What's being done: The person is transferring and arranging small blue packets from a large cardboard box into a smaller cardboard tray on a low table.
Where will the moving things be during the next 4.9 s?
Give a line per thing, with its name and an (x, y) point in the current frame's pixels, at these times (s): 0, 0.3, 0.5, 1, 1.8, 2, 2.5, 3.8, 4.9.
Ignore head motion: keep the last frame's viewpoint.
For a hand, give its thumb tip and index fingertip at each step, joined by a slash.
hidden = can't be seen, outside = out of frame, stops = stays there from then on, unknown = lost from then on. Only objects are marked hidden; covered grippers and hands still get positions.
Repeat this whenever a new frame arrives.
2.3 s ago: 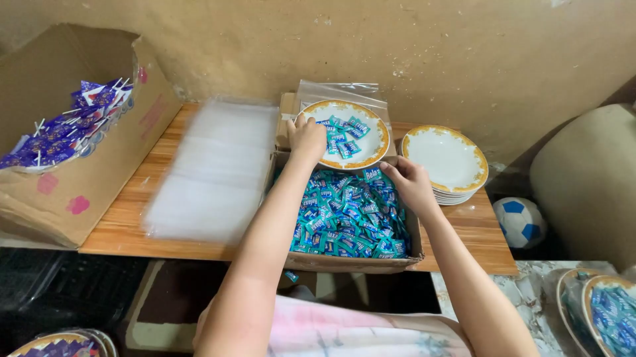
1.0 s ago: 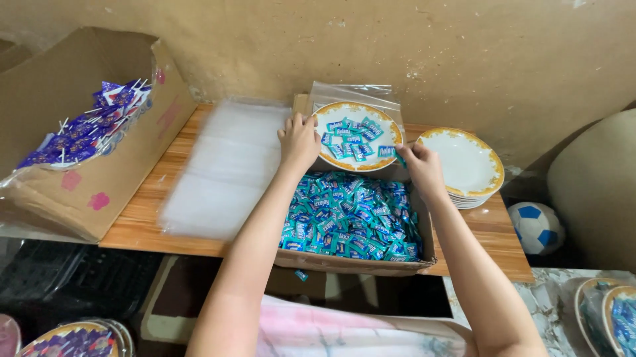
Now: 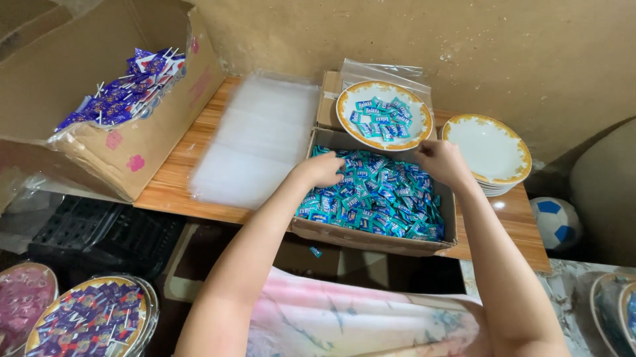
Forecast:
small blue candy packet: hidden hidden hidden (352, 169) (353, 107) (364, 110) (344, 101) hidden hidden
left hand: (343, 176)/(343, 170) (349, 190)/(346, 175) (349, 197)/(355, 183) (355, 175)/(361, 169) (348, 110)/(357, 105) (369, 122)/(374, 115) (351, 104)/(344, 98) (374, 129)/(372, 120) (348, 119)/(343, 110)
right hand: (417, 157)/(418, 159) (385, 196)/(392, 179) (368, 205)/(377, 193) (389, 185)/(386, 173) (395, 179)/(400, 175) (400, 181)/(403, 175) (397, 179)/(399, 174) (402, 160)/(403, 163) (410, 166)/(408, 149)

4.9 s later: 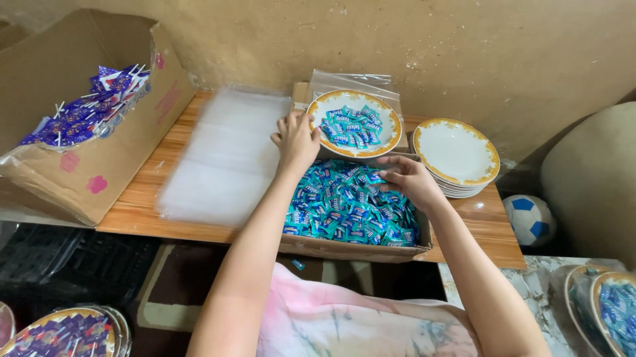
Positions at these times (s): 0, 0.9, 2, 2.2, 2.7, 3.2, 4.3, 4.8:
small blue candy packet: hidden hidden (320, 166) (328, 164) (347, 165) (340, 122) hidden hidden
small blue candy packet: hidden hidden hidden hidden (360, 176) (375, 150) (355, 121) hidden
left hand: (318, 132)/(313, 124) (309, 167)/(311, 166) (320, 176)/(324, 167) (326, 170)/(330, 161) (347, 175)/(348, 171) (338, 136)/(348, 127) (338, 127)/(342, 122) (344, 136)/(342, 133)
right hand: (380, 177)/(378, 160) (407, 177)/(405, 173) (393, 157)/(393, 153) (381, 200)/(382, 193) (363, 188)/(363, 175) (379, 157)/(377, 145) (357, 127)/(353, 121) (353, 138)/(347, 136)

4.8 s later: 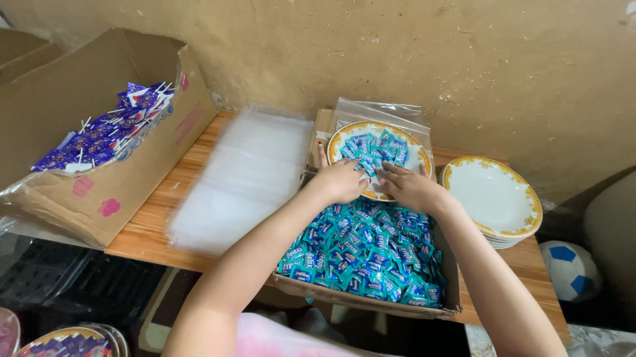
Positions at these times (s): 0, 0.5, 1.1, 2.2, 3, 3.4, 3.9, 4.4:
small blue candy packet: hidden hidden hidden hidden (402, 240) (408, 207) (392, 183) (401, 181)
left hand: (368, 177)/(365, 171) (346, 178)/(349, 179) (352, 266)/(365, 241) (361, 166)/(353, 150) (320, 175)/(314, 167) (316, 196)/(316, 188) (315, 204)/(314, 189) (316, 205)/(314, 190)
right hand: (378, 182)/(371, 176) (416, 191)/(409, 183) (371, 266)/(368, 242) (392, 255)/(394, 242) (398, 240)/(400, 236) (408, 208)/(405, 209) (391, 188)/(381, 170) (404, 175)/(400, 163)

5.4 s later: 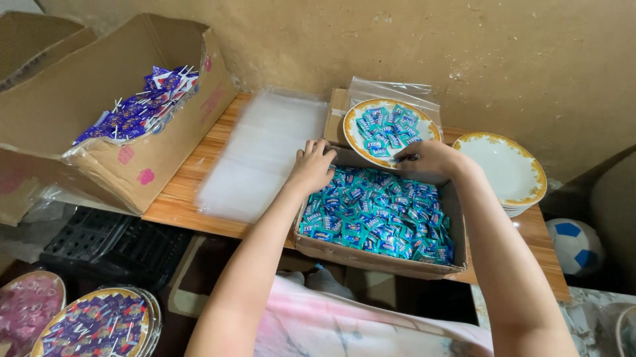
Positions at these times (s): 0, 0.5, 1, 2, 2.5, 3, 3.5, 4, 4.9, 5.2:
small blue candy packet: hidden hidden hidden hidden (402, 206) (407, 205) (414, 198) (415, 162) (405, 158) hidden
small blue candy packet: hidden hidden hidden hidden hidden hidden hidden hidden (360, 176) (387, 173)
left hand: (331, 170)/(333, 159) (336, 171)/(338, 160) (345, 178)/(348, 170) (367, 198)/(367, 196) (367, 191)/(368, 190) (384, 186)/(380, 189) (346, 130)/(339, 135) (347, 202)/(341, 192) (355, 174)/(355, 177) (377, 176)/(380, 176)
right hand: (396, 165)/(396, 159) (406, 150)/(407, 131) (418, 143)/(422, 134) (390, 216)/(386, 211) (399, 208)/(398, 202) (404, 209)/(403, 205) (407, 205)/(405, 201) (420, 153)/(424, 154) (435, 146)/(438, 134) (388, 184)/(387, 167)

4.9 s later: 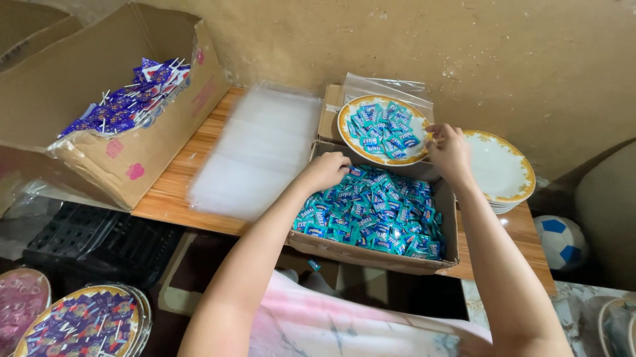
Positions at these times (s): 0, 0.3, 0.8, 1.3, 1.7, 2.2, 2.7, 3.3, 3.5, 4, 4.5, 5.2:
small blue candy packet: (353, 171) (379, 168) hidden hidden hidden hidden hidden hidden hidden hidden hidden hidden
small blue candy packet: hidden hidden hidden hidden hidden (349, 192) (351, 152) (367, 126) (356, 121) hidden hidden hidden
small blue candy packet: hidden hidden hidden hidden hidden (379, 204) (395, 190) (408, 181) (409, 176) (402, 134) (398, 117) hidden
left hand: (348, 169)/(348, 172) (370, 171)/(373, 171) (355, 140)/(362, 137) (347, 142)/(345, 136) (351, 210)/(353, 190) (348, 199)/(351, 187) (362, 154)/(350, 150) (376, 127)/(363, 117) (361, 123)/(352, 118) (355, 125)/(349, 123) (345, 127)/(339, 124) (336, 146)/(337, 139)
right hand: (428, 142)/(430, 130) (380, 178)/(380, 161) (415, 161)/(411, 141) (417, 176)/(417, 168) (383, 213)/(385, 189) (380, 211)/(375, 198) (391, 197)/(396, 188) (400, 188)/(404, 181) (407, 180)/(406, 170) (397, 139)/(396, 129) (400, 120)/(403, 111) (418, 136)/(413, 132)

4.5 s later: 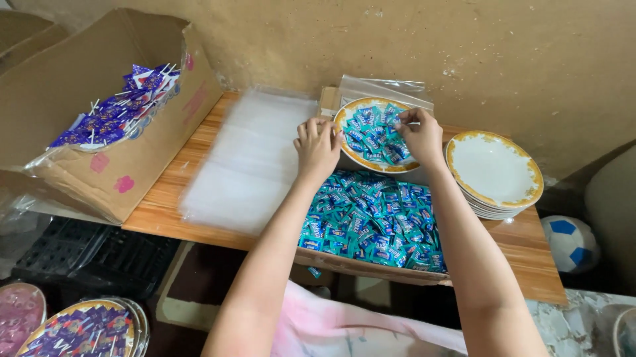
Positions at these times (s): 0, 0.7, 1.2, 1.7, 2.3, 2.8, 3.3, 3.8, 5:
small blue candy packet: hidden hidden hidden hidden hidden (347, 192) (348, 138) (349, 133) hidden
left hand: (340, 135)/(334, 132) (331, 155)/(332, 147) (327, 160)/(330, 155) (353, 205)/(344, 190) (348, 203)/(354, 190) (350, 199)/(357, 186) (357, 140)/(355, 135) (353, 134)/(346, 134) (357, 197)/(352, 187)
right hand: (398, 126)/(402, 117) (418, 142)/(412, 137) (409, 152)/(417, 144) (405, 216)/(407, 201) (383, 231)/(378, 218) (399, 211)/(404, 207) (404, 206)/(411, 213) (407, 205)/(411, 202) (432, 159)/(442, 158)

